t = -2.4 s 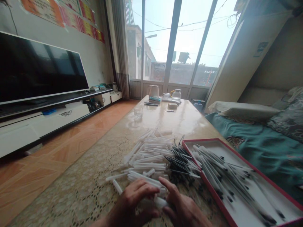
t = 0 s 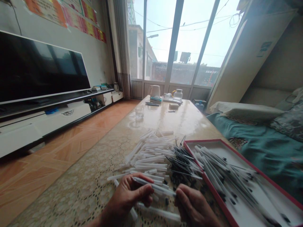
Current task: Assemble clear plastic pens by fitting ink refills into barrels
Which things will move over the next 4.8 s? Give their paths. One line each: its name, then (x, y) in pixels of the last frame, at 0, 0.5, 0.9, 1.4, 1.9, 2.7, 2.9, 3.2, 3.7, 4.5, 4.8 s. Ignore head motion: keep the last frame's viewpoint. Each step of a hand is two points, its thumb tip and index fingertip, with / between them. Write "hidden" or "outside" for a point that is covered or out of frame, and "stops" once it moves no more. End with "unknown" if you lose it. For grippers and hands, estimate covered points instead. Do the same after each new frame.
clear plastic pen barrel: (154, 187) (154, 186) (154, 186) (153, 186) (154, 186) (153, 184) (149, 179) (149, 179) (136, 167) (148, 179) (148, 179)
thin ink refill: hidden hidden hidden hidden hidden hidden (173, 180) (174, 182) (184, 174) (186, 175) (186, 175)
left hand: (152, 186)/(153, 185) (154, 186)/(152, 185) (154, 186)/(152, 185) (154, 186)/(152, 185) (154, 186)/(152, 184) (152, 183)/(150, 182) (149, 179)/(147, 177) (150, 179)/(148, 179) (140, 169)/(138, 166) (142, 177)/(145, 175) (143, 179)/(147, 178)
right hand: (175, 191)/(179, 210) (177, 187)/(177, 207) (176, 188)/(177, 208) (174, 191)/(173, 195) (176, 188)/(176, 206) (177, 187)/(176, 201) (182, 180)/(180, 175) (180, 182)/(177, 178) (192, 175)/(189, 174) (219, 178)/(218, 179) (219, 170)/(220, 173)

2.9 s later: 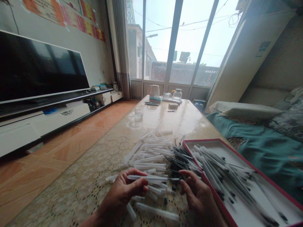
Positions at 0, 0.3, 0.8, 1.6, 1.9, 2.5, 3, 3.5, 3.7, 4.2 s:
clear plastic pen barrel: (148, 178) (148, 179) (135, 166) (147, 178) (147, 178) hidden hidden hidden hidden hidden
clear plastic pen barrel: hidden hidden hidden hidden (215, 169) (161, 191) (162, 207) (163, 200) (181, 179) (161, 197)
thin ink refill: (172, 180) (173, 181) (183, 173) (185, 174) (185, 174) hidden hidden hidden hidden hidden
left hand: (148, 178)/(145, 177) (149, 179)/(147, 178) (138, 168)/(137, 166) (140, 177)/(144, 174) (142, 178)/(146, 178) (146, 204)/(149, 184) (157, 203)/(150, 210) (155, 197)/(144, 217) (148, 182)/(143, 197) (160, 203)/(159, 185)
right hand: (180, 179)/(179, 174) (179, 181)/(176, 177) (191, 174)/(188, 173) (218, 177)/(217, 178) (218, 169)/(219, 172) (167, 201)/(170, 213) (165, 207)/outside (172, 200)/(179, 208) (183, 182)/(188, 193) (166, 201)/(167, 209)

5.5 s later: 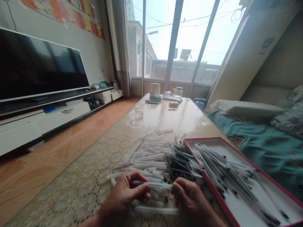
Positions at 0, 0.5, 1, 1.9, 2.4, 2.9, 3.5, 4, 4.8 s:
clear plastic pen barrel: (153, 185) (153, 184) (153, 184) (152, 183) (152, 180) (137, 164) hidden hidden hidden
thin ink refill: hidden hidden hidden hidden (172, 181) (178, 167) hidden hidden hidden
left hand: (153, 185)/(147, 185) (152, 184)/(146, 184) (152, 183)/(146, 183) (152, 184)/(146, 184) (151, 180)/(146, 180) (137, 164)/(132, 164) (129, 158)/(129, 150) (124, 216)/(137, 163) (137, 178)/(147, 149)
right hand: (173, 182)/(175, 198) (171, 184)/(172, 192) (173, 182)/(175, 198) (172, 183)/(170, 192) (176, 181)/(172, 180) (189, 174)/(183, 175) (172, 187)/(169, 175) (152, 208)/(145, 178) (148, 183)/(141, 166)

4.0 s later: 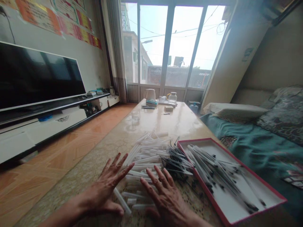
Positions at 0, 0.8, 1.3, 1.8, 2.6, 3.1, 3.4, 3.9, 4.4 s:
pile of clear pen barrels: (143, 165) (145, 156) (145, 159) (144, 156) (144, 156) (144, 156) (144, 156) (148, 157) (144, 159)
clear plastic pen barrel: hidden hidden (135, 124) (135, 124) (135, 124) (141, 125) (144, 126) hidden hidden
left hand: (122, 217)/(133, 166) (134, 181)/(143, 152) (130, 194)/(140, 154) (130, 128)/(129, 125) (140, 131)/(139, 127) unknown
right hand: (148, 208)/(141, 180) (144, 184)/(138, 169) (150, 193)/(143, 170) (152, 186)/(147, 172) (151, 189)/(150, 170) unknown

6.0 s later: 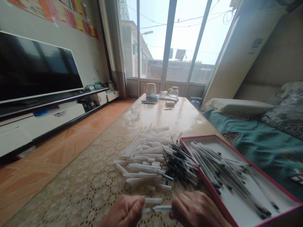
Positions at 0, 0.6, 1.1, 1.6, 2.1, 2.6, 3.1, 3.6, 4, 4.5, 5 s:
clear plastic pen barrel: (168, 208) (158, 199) (150, 188) (152, 184) (150, 187) (149, 187) (148, 186) (148, 185) stops
clear pen cap: (146, 211) (154, 206) stops
left hand: (143, 196)/(142, 224) (149, 199)/(149, 185) (148, 185)/(143, 185) (151, 182)/(146, 183) (153, 188)/(151, 187) (152, 186)/(149, 185) (152, 186)/(149, 184) (151, 185)/(148, 183) (151, 185)/(149, 184) (151, 184)/(149, 183) (150, 182)/(147, 182)
right hand: (171, 207)/(180, 212) (162, 204)/(165, 214) (170, 181)/(170, 198) (174, 179)/(175, 197) (170, 187)/(174, 204) (172, 185)/(172, 203) (170, 189)/(169, 195) (170, 189)/(168, 193) (171, 189)/(170, 198) (171, 190)/(169, 195) (176, 180)/(175, 181)

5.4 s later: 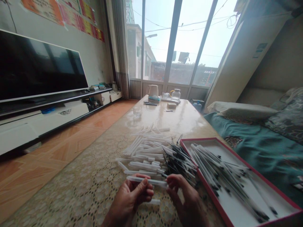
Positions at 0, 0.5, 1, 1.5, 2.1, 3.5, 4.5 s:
clear plastic pen barrel: (147, 181) (131, 168) (129, 164) hidden hidden hidden hidden
clear plastic pen barrel: hidden hidden hidden (188, 161) (162, 197) (156, 191) (150, 182)
left hand: (150, 179)/(148, 179) (137, 168)/(133, 166) (132, 168)/(121, 157) (140, 173)/(141, 169) (151, 198)/(155, 202) (160, 196)/(160, 191) (149, 180)/(147, 180)
right hand: (170, 187)/(167, 184) (189, 171)/(187, 172) (207, 173)/(207, 173) (194, 173)/(194, 174) (166, 204)/(170, 205) (161, 198)/(160, 203) (170, 188)/(168, 194)

